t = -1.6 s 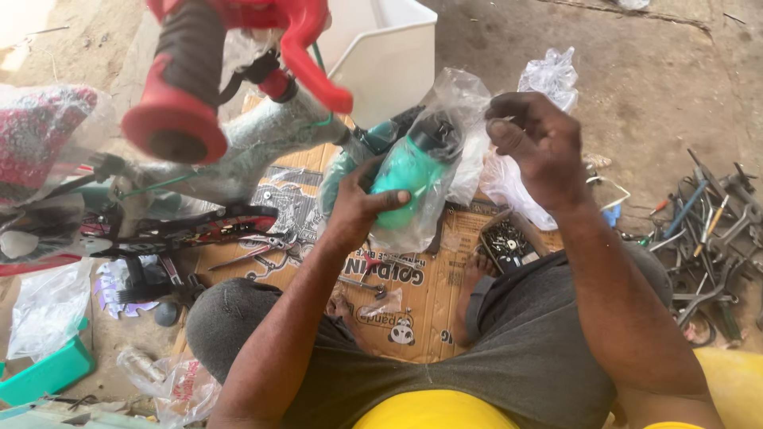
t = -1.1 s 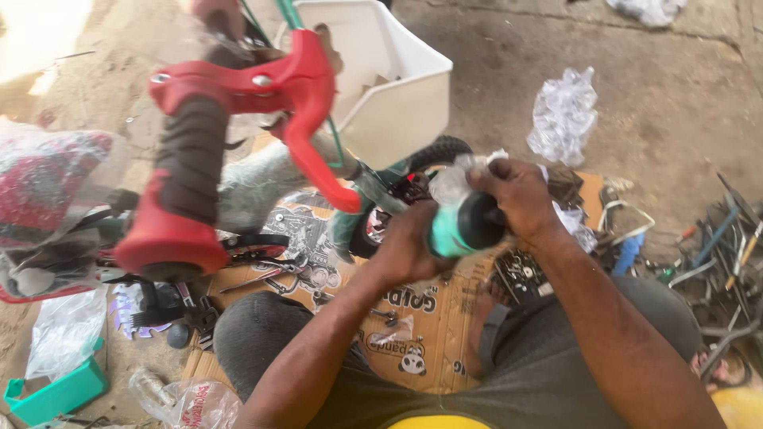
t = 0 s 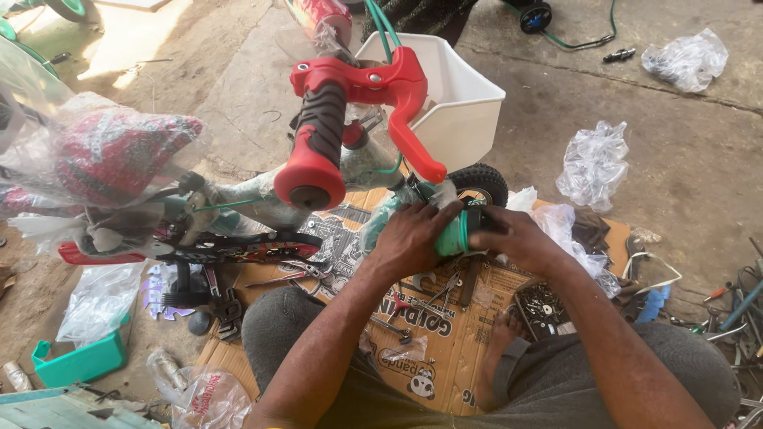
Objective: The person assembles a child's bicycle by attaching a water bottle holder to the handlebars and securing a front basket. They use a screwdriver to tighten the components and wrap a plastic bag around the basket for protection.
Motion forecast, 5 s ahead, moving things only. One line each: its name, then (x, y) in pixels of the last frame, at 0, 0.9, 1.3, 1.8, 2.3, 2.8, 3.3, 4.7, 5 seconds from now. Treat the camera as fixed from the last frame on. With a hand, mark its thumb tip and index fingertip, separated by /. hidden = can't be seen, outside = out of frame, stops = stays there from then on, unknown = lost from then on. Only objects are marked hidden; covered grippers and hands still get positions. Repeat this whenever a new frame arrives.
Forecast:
green water bottle in plastic wrap: (451, 234) (453, 221) (399, 227) (403, 235) (416, 234) (435, 245) (412, 238) (421, 228) (420, 227)
black bottle cap: (476, 229) (504, 244) (447, 238) (442, 246) (463, 249) (456, 256) (448, 263) (462, 264) (466, 260)
left hand: (449, 250)/(458, 200) (439, 230)/(402, 175) (379, 211)/(376, 195) (377, 209)/(382, 205) (418, 222)/(392, 197) (459, 260)/(439, 217) (420, 236)/(397, 197) (395, 231)/(432, 220) (394, 233)/(432, 222)
right hand: (473, 239)/(472, 218) (503, 211)/(480, 232) (436, 264)/(448, 217) (441, 268)/(446, 226) (459, 273)/(449, 225) (458, 272)/(438, 232) (459, 279)/(428, 230) (450, 286)/(459, 237) (453, 286)/(459, 235)

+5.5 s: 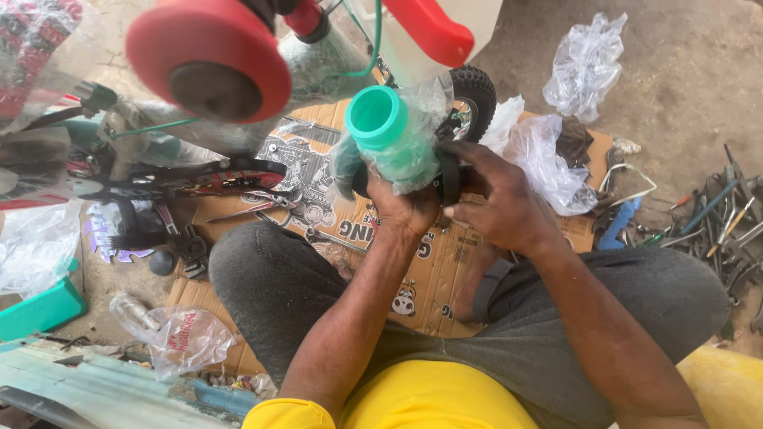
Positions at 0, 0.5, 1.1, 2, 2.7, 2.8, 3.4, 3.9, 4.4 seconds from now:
green water bottle in plastic wrap: (391, 138) (423, 146) (448, 161) (441, 180) (443, 174) (439, 169) (446, 169) (488, 160) (475, 181)
black bottle cap: (448, 175) (501, 146) (474, 154) (465, 172) (472, 189) (473, 177) (467, 151) (517, 129) (486, 142)
left hand: (365, 150)/(403, 133) (374, 144)/(410, 125) (407, 141)/(425, 141) (417, 165)/(422, 172) (425, 153)/(411, 146) (413, 145)/(402, 139) (404, 154)/(422, 154) (406, 158)/(427, 170) (413, 186)/(413, 173)
right hand: (450, 211)/(447, 143) (484, 178)/(513, 106) (464, 167)/(478, 114) (466, 140)/(457, 141) (492, 117)/(470, 127) (507, 113)/(490, 110) (458, 150)/(470, 130) (501, 121)/(518, 120) (475, 145)/(497, 145)

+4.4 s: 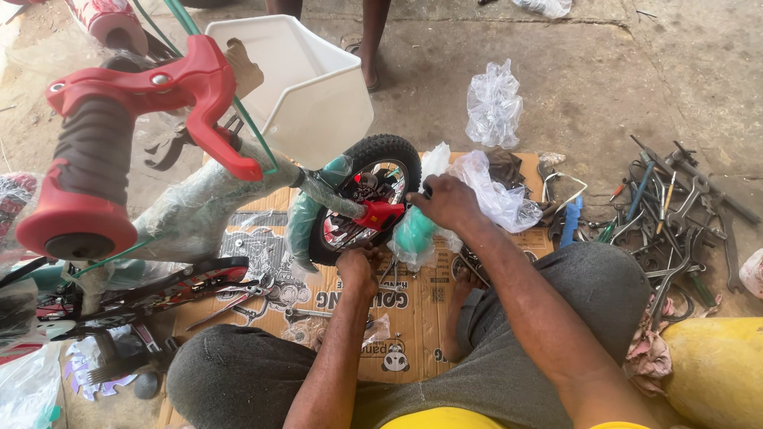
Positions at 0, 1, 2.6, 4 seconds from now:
green water bottle in plastic wrap: (415, 230) (375, 277) stops
black bottle cap: (426, 191) hidden (417, 293) hidden
child's bicycle with white basket: (205, 200) (205, 200) (205, 205) (211, 218)
black ring bottle holder: (169, 150) (169, 150) (204, 165) (233, 166)
left hand: (369, 247)/(367, 236) (291, 202)/(299, 207) (243, 199)/(201, 213) (68, 235)/(64, 228)
right hand: (410, 198)/(431, 192) (328, 227)/(321, 223) outside (264, 230)/(257, 218)

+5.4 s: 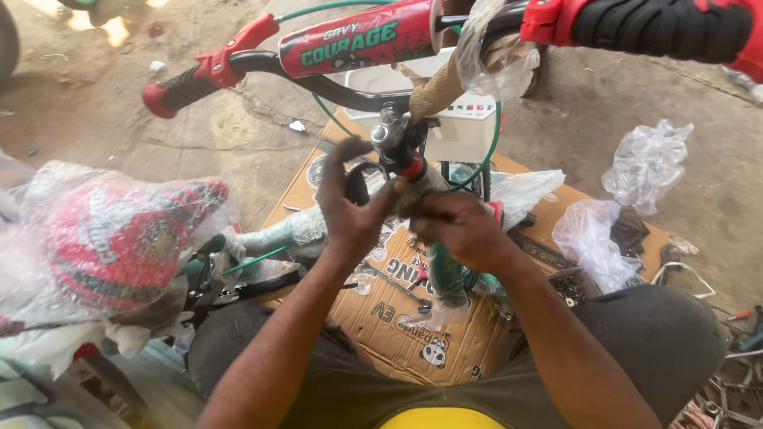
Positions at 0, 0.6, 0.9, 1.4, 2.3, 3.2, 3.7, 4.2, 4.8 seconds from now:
child's bicycle with white basket: (322, 223) (392, 206) stops
black ring bottle holder: (365, 182) (363, 157) (366, 156) (367, 154) (362, 144) (387, 152) (385, 147) (370, 141) (371, 137)
small silver screw: hidden (427, 153) (427, 154) (424, 154) hidden hidden hidden hidden (402, 211)
left hand: (398, 177)/(352, 136) (393, 157)/(364, 132) (392, 159)/(369, 139) (390, 161)/(371, 138) (384, 156)/(371, 124) (405, 150)/(376, 112) (400, 145)/(387, 113) (375, 147)/(369, 135) (361, 171)/(405, 169)
right hand: (419, 225)/(406, 218) (424, 164)/(430, 160) (422, 166)/(430, 163) (424, 160)/(433, 142) (409, 164)/(423, 148) (410, 159)/(424, 129) (412, 161)/(418, 137) (409, 148)/(419, 122) (409, 217)/(406, 198)

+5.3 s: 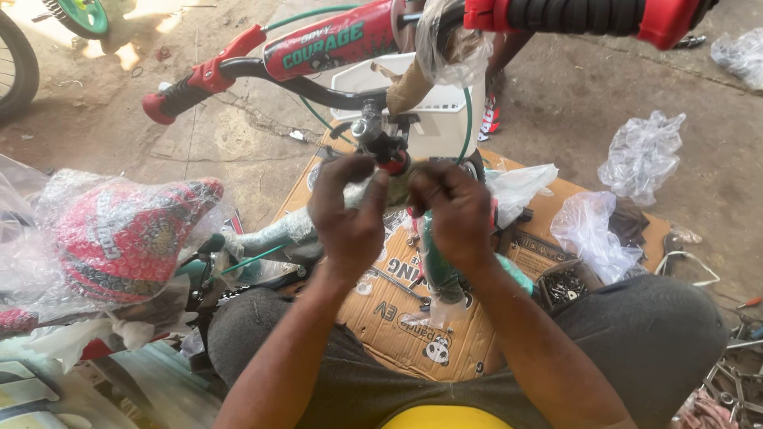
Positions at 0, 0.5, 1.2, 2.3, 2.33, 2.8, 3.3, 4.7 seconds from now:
child's bicycle with white basket: (308, 226) (308, 226) (308, 226) (308, 226) (308, 226) (356, 205) (360, 159) (340, 177)
black ring bottle holder: (348, 135) (393, 153) (394, 155) (394, 154) (395, 153) (385, 142) hidden hidden
red-handled screwdriver: (414, 223) (414, 223) (414, 223) (414, 223) (414, 223) (414, 223) (414, 223) (396, 222)
small silver screw: (392, 175) (401, 143) hidden hidden hidden hidden hidden hidden
left hand: (381, 171)/(371, 157) (393, 158)/(397, 128) (396, 158)/(393, 149) (395, 158)/(400, 139) (395, 159)/(399, 140) (397, 153)/(392, 145) (381, 88)/(378, 82) (397, 127)/(392, 117)
right hand: (415, 179)/(410, 170) (414, 143)/(408, 140) (409, 157)/(403, 149) (410, 157)/(401, 145) (412, 159)/(402, 146) (480, 218)/(487, 207) (436, 200)/(438, 192) (384, 210)/(399, 216)

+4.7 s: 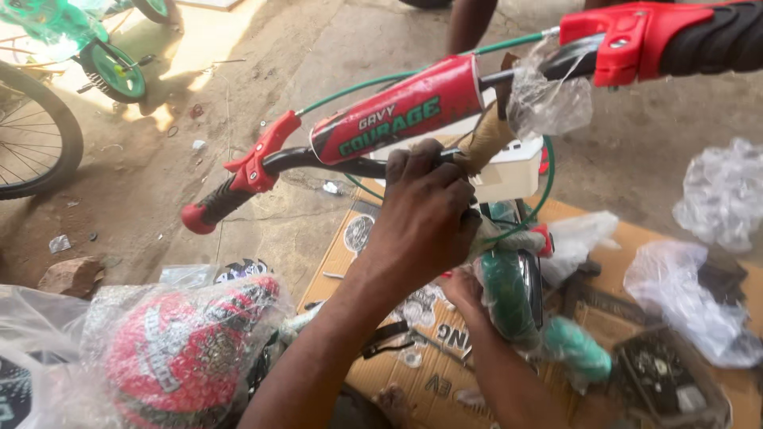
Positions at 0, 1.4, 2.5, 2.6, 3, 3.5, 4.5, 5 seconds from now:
child's bicycle with white basket: (411, 280) (435, 279) (446, 278) (446, 277) (438, 279) stops
red-handled screwdriver: (446, 276) (519, 423) outside outside outside outside (459, 404) (471, 403)
left hand: (470, 214)/(464, 203) (471, 204)/(474, 193) (472, 199)/(477, 193) (472, 198)/(478, 193) (473, 206)/(476, 208) (476, 200)/(475, 202) (471, 204)/(473, 208) (469, 207)/(471, 209)
right hand: (431, 262)/(446, 266) (510, 421)/(547, 367) outside/(521, 390) outside/(515, 392) (535, 424)/(519, 389) (476, 420)/(509, 411) (487, 407)/(481, 372) (498, 410)/(487, 375)

